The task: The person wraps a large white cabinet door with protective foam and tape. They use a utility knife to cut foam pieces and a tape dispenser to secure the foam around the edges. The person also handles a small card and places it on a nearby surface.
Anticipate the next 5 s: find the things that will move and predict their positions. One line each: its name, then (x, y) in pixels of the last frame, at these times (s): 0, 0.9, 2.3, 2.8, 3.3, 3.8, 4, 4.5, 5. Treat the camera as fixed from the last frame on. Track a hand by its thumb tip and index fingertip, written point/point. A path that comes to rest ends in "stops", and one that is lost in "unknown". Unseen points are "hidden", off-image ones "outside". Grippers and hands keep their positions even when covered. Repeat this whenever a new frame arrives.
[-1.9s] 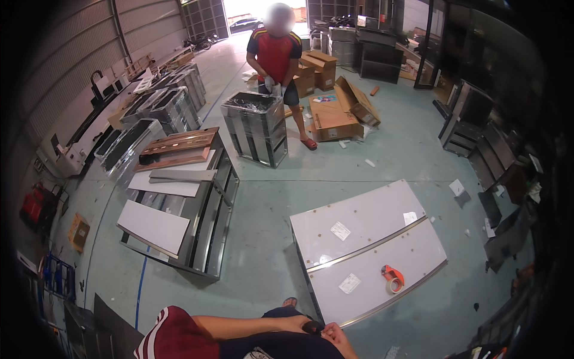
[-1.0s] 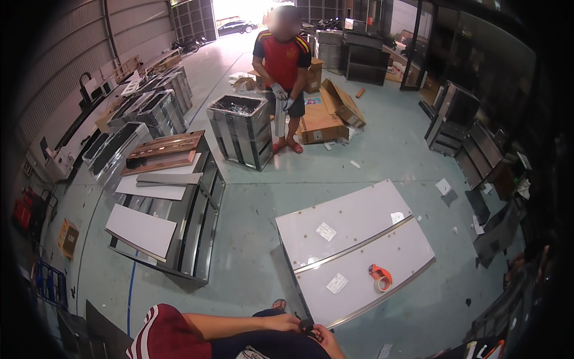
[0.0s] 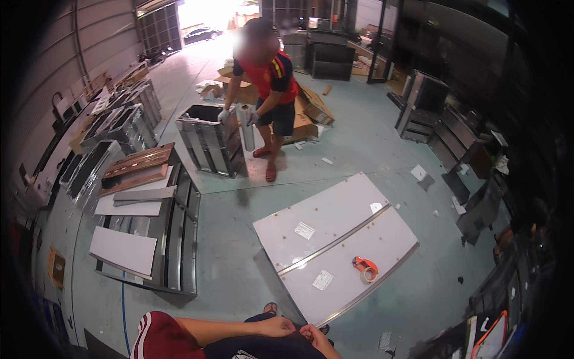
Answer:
left hand: (291, 334)/(292, 332) (285, 335)/(284, 324) (303, 340)/(303, 324) (302, 333)/(301, 327) (300, 328)/(303, 328) (295, 327)/(306, 330) (299, 330)/(305, 327) (298, 338)/(299, 327) (308, 336)/(308, 330)
right hand: (296, 342)/(299, 333) (292, 331)/(286, 331) (307, 335)/(303, 336) (311, 332)/(311, 329) (307, 334)/(308, 330) (309, 331)/(310, 331) (308, 333)/(307, 331) (321, 333)/(318, 331) (335, 342)/(342, 333)

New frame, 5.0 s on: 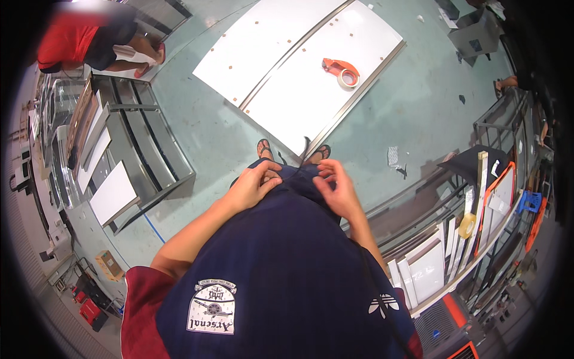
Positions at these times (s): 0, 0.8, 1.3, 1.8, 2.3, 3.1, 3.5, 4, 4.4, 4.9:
large U-shaped white foam offcut: hidden hidden hidden hidden (309, 88) (342, 123) (365, 146) (372, 133) stops
short white foam strip: hidden hidden hidden hidden hidden hidden (341, 88) (336, 86) (342, 96) (360, 130)
left hand: (278, 180)/(278, 171) (230, 222)/(232, 227) (235, 212)/(233, 210) (276, 146)/(273, 141) (293, 125)/(285, 109) (289, 127)/(278, 111) (293, 126)/(285, 111) (296, 126)/(287, 112) (295, 126)/(287, 111) (300, 125)/(290, 109)
right hand: (315, 181)/(322, 165) (323, 187)/(327, 188) (335, 121)/(338, 123) (329, 139)/(329, 140) (317, 128)/(320, 128) (336, 138)/(344, 135) (354, 164)/(364, 164) (331, 90)/(337, 84) (338, 109)/(341, 109) (307, 86)/(309, 81)

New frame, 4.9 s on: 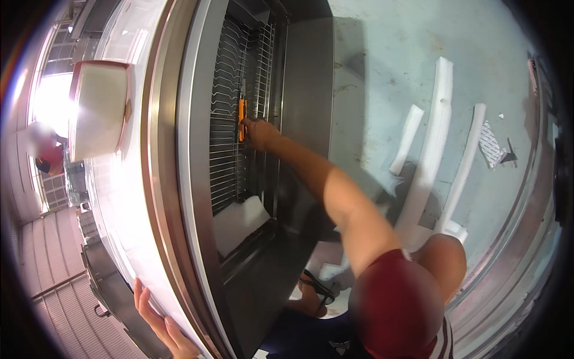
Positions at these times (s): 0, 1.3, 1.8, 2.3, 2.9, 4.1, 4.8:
orange tape dispenser: (99, 109) (99, 109) (99, 109) (99, 109) (99, 109) hidden (375, 329)
orange utility knife: (242, 115) hidden outside outside (216, 358) (161, 295) (161, 295)
square white foam sheet: (239, 223) hidden outside outside (178, 358) (191, 358) (233, 346)
left hand: (164, 317)/(138, 286) (181, 306)/(157, 280) (163, 306)/(143, 286) outside/(146, 352) outside/(240, 354) outside/(244, 358) (249, 358)/(222, 346)
right hand: (248, 139)/(250, 125) (293, 190)/(299, 185) outside outside (228, 354)/(247, 350) unknown

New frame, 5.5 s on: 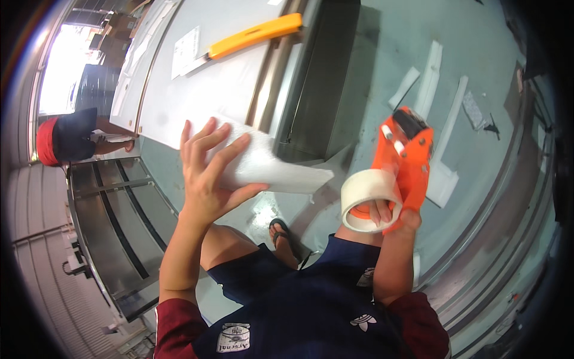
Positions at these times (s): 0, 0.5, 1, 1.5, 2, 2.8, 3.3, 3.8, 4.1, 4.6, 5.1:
orange tape dispenser: (395, 175) (328, 180) (359, 222) (342, 246) (289, 196) (263, 188) (261, 184) (258, 179) (255, 180) (252, 176) (249, 190)
square white foam sheet: (258, 163) (176, 214) (193, 203) (186, 199) (182, 183) (113, 229) (153, 211) (152, 231) stops
left hand: (267, 187)/(244, 138) (253, 177)/(241, 133) (269, 185)/(251, 146) (257, 174)/(263, 148) (250, 173)/(253, 129) (183, 129)/(222, 128) (228, 139)/(238, 128) (229, 132)/(234, 122) (241, 136)/(241, 134) (238, 129)/(231, 126) (245, 117)/(235, 117)
right hand: (412, 209)/(388, 166) (305, 226)/(358, 146) (333, 256)/(362, 201) (304, 276)/(371, 238) (245, 220)/(294, 200) (224, 200)/(263, 195) (223, 199)/(261, 191) (219, 201)/(264, 183) (216, 201)/(261, 184) (216, 213)/(261, 171) (222, 233)/(263, 193)

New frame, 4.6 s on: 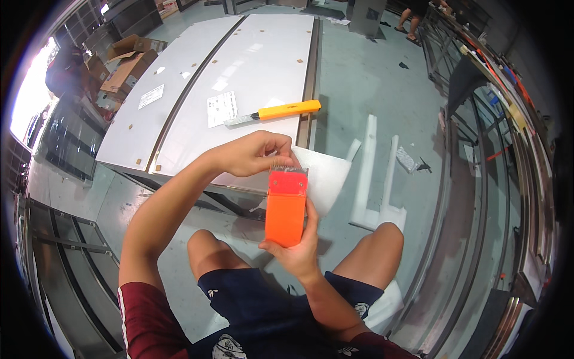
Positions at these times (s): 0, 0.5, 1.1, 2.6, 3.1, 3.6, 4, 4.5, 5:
orange tape dispenser: (286, 206) (288, 216) (291, 232) (290, 211) (281, 210) stops
orange utility knife: (276, 112) (276, 112) (276, 112) (276, 112) (276, 112) (276, 112) (278, 111) (230, 47) (230, 47)
left hand: (290, 164)/(280, 165) (287, 160)/(275, 162) (291, 158)/(278, 160) (299, 81)/(287, 81) (306, 9)/(296, 17) (304, 21)/(302, 30) (321, 72)/(316, 80) (311, 30)/(304, 37) (302, 72)/(298, 66)
right hand: (259, 239)/(303, 195) (278, 247)/(304, 212) (281, 267)/(307, 230) (277, 246)/(304, 216) (272, 239)/(301, 212) (272, 238)/(300, 210) stops

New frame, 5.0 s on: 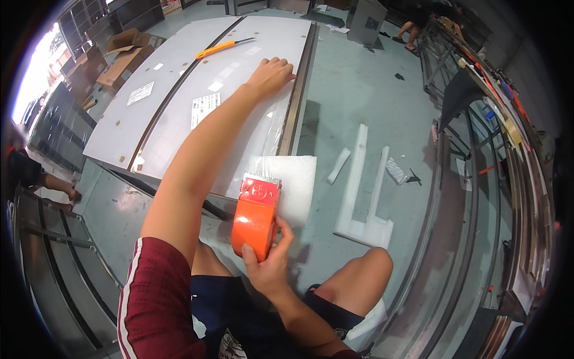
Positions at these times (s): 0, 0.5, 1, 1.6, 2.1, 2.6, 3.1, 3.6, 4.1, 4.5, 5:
orange tape dispenser: (256, 217) (258, 217) (259, 216) (261, 215) (268, 286) (272, 289) (272, 256) (268, 255) (269, 251) (267, 252) (281, 277)
square white foam sheet: (287, 184) (287, 184) (287, 184) (283, 195) (277, 209) (281, 202) (290, 197) (285, 191) (283, 190) stops
left hand: (292, 77)/(289, 71) (297, 74)/(285, 57) (310, 126)/(301, 95) (286, 157)/(298, 134) (291, 157)/(300, 132) (288, 155)/(299, 132) (276, 196)/(290, 161) (270, 220)/(295, 186) (273, 222)/(292, 189) (272, 240)/(278, 232) (272, 230)/(280, 227)
right hand: (245, 244)/(276, 218) (249, 241)/(278, 217) (252, 238)/(278, 215) (253, 241)/(279, 217) (261, 315)/(281, 290) (272, 299)/(285, 286) (271, 265)/(285, 256) (268, 264)/(282, 254) (267, 255)/(280, 253) (261, 251)/(277, 250) (277, 266)/(290, 268)

